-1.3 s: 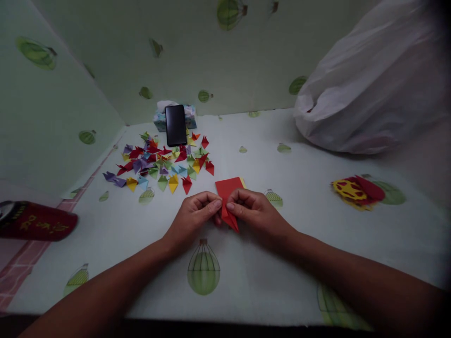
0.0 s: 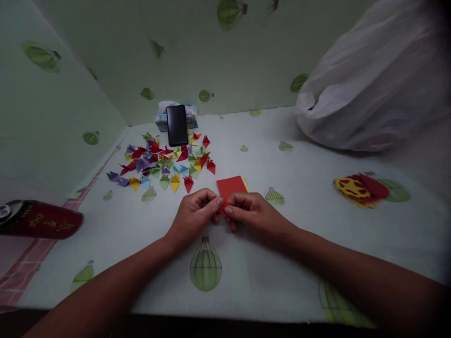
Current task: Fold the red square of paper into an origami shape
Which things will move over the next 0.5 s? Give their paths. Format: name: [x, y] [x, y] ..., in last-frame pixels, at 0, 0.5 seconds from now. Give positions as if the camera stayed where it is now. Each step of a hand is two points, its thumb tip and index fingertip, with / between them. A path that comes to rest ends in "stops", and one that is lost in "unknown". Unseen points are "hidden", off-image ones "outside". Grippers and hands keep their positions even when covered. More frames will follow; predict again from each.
right hand: [222, 208]/[232, 219] [228, 198]/[240, 211]

